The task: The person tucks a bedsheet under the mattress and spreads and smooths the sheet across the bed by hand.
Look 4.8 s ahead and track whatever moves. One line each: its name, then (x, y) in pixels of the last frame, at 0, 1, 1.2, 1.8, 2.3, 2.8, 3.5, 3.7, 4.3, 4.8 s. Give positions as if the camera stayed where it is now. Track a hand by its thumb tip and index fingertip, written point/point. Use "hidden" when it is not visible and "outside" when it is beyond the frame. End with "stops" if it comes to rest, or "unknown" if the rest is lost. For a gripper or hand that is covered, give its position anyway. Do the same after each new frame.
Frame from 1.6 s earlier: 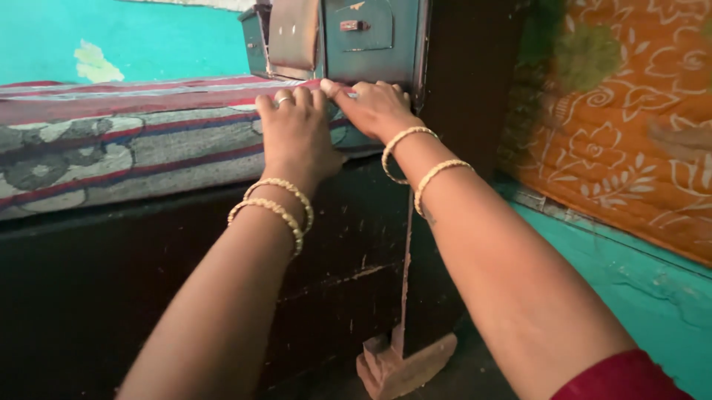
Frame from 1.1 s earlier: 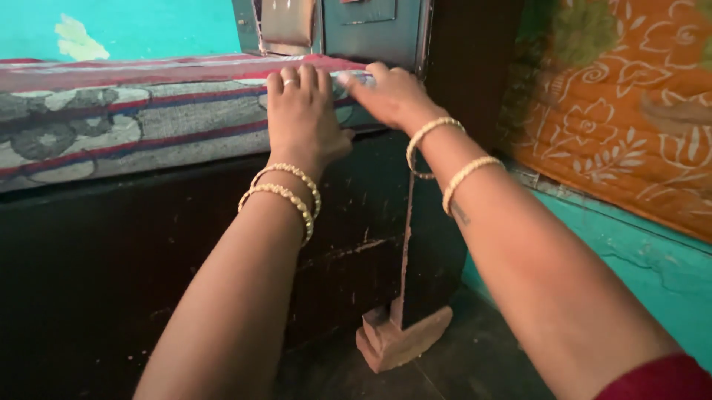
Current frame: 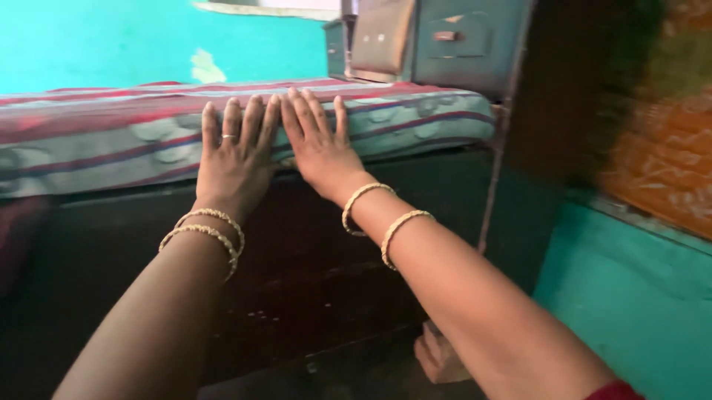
maroon and grey striped floral bedsheet: (178, 128) outside outside outside outside outside outside outside outside outside
left hand: (271, 152)/(274, 98) (37, 183)/(27, 129) (16, 219)/(15, 167) (49, 285)/(22, 226) (21, 248)/outside outside outside (9, 211)/(8, 202) outside outside
right hand: (298, 147)/(285, 99) (89, 228)/(56, 180) (78, 219)/(45, 184) (49, 216)/(12, 191) (36, 212)/(11, 203) (38, 225)/(8, 181) (48, 216)/(42, 191) (34, 226)/(12, 185) (47, 244)/(44, 201) (32, 245)/(24, 204)

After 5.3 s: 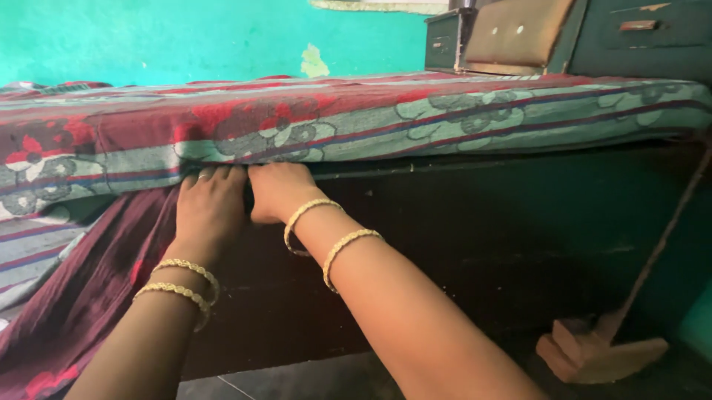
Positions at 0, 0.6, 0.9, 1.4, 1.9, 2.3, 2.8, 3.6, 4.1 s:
maroon and grey striped floral bedsheet: (245, 124) (231, 123) (222, 128) (215, 129) (213, 131) (208, 127) (204, 130) (226, 124) (212, 133)
left hand: (237, 196)/(239, 185) (229, 217)/(218, 174) (183, 224)/(190, 179) (187, 219)/(180, 178) (180, 201)/(170, 182) (186, 210)/(176, 179) (196, 216)/(172, 181) (195, 189)/(200, 180) (197, 200)/(199, 188)
right hand: (263, 210)/(260, 181) (265, 217)/(268, 175) (246, 228)/(245, 171) (201, 234)/(197, 186) (198, 206)/(178, 166) (198, 185)/(188, 165) (235, 160)/(231, 162) (226, 182)/(229, 180) (241, 187)/(240, 183)

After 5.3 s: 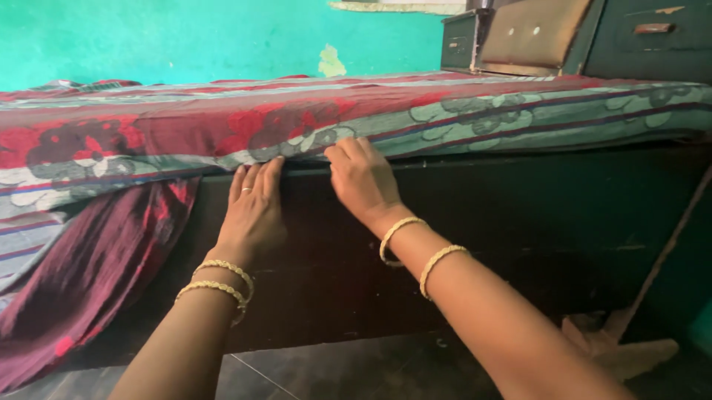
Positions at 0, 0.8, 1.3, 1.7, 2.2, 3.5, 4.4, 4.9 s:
maroon and grey striped floral bedsheet: (261, 124) (256, 122) (269, 120) (271, 125) (283, 122) (355, 115) (345, 122) (347, 126)
left hand: (277, 210)/(274, 159) (320, 189)/(309, 171) (330, 206)/(315, 170) (319, 194)/(315, 175) (348, 192)/(362, 162) (430, 188)/(429, 163) (405, 155)/(438, 119) (402, 142)/(431, 102)
right hand: (334, 168)/(330, 157) (318, 186)/(329, 169) (332, 212)/(342, 173) (342, 206)/(354, 174) (405, 201)/(412, 152) (484, 193)/(482, 145) (515, 156)/(518, 98) (532, 155)/(529, 100)

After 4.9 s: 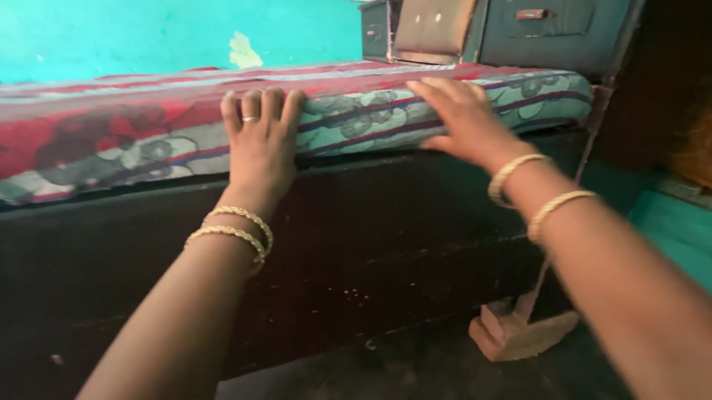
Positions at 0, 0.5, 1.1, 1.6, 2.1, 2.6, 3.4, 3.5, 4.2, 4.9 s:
maroon and grey striped floral bedsheet: (200, 128) (198, 120) (271, 106) (207, 106) (157, 126) (80, 130) outside outside outside outside
left hand: (279, 142)/(300, 93) (276, 159)/(295, 92) (268, 154)/(274, 88) (271, 142)/(294, 84) (244, 171)/(227, 94) (89, 176)/(63, 107) (26, 154)/outside (25, 172)/outside (1, 210)/(3, 181) outside
right hand: (430, 146)/(415, 85) (552, 112)/(539, 66) (573, 96)/(566, 62) (537, 118)/(532, 66) (294, 136)/(250, 92) (128, 143)/(80, 99) (56, 168)/(22, 128) (56, 171)/(24, 133) (40, 189)/(29, 183) (10, 253)/outside

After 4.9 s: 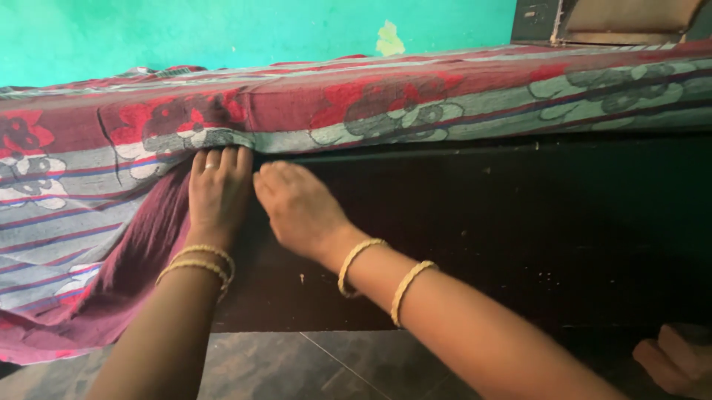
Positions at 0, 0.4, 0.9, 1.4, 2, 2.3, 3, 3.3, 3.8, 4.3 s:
maroon and grey striped floral bedsheet: (261, 114) (249, 108) (246, 115) (243, 111) (254, 109) (260, 105) (265, 117) (250, 120) (227, 121) (255, 115)
left hand: (246, 168)/(243, 157) (239, 171)/(239, 157) (258, 182)/(255, 160) (242, 181)/(239, 157) (256, 175)/(247, 141) (257, 177)/(248, 144) (268, 183)/(265, 170) (278, 189)/(277, 163) (283, 184)/(269, 156) (264, 189)/(269, 150)
right hand: (273, 205)/(260, 176) (262, 195)/(261, 143) (276, 178)/(271, 163) (277, 197)/(266, 157) (268, 177)/(261, 147) (267, 179)/(259, 147) (311, 198)/(318, 164) (293, 196)/(295, 164) (295, 175)/(292, 168) (294, 193)/(294, 167)

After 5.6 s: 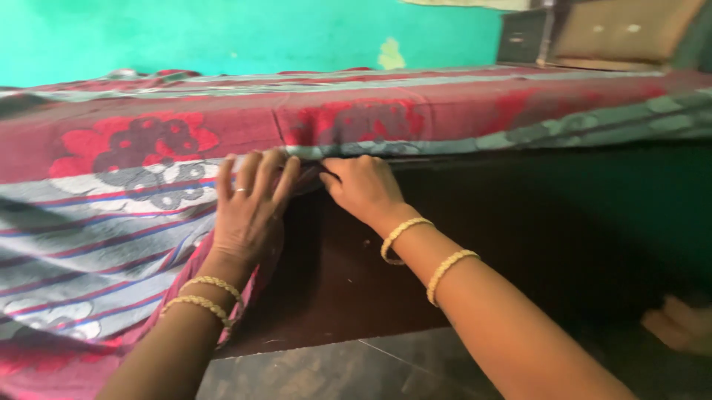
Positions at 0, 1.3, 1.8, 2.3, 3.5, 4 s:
maroon and grey striped floral bedsheet: (300, 124) (278, 139) (274, 142) (272, 140) (283, 130) (300, 132)
left hand: (277, 200)/(291, 158) (303, 202)/(301, 171) (284, 218)/(290, 182) (266, 206)/(271, 176) (261, 190)/(259, 178) (269, 105)/(261, 109)
right hand: (322, 178)/(322, 164) (318, 202)/(310, 184) (314, 217)/(310, 184) (291, 226)/(289, 187) (269, 181)/(275, 178) (282, 99)/(292, 107)

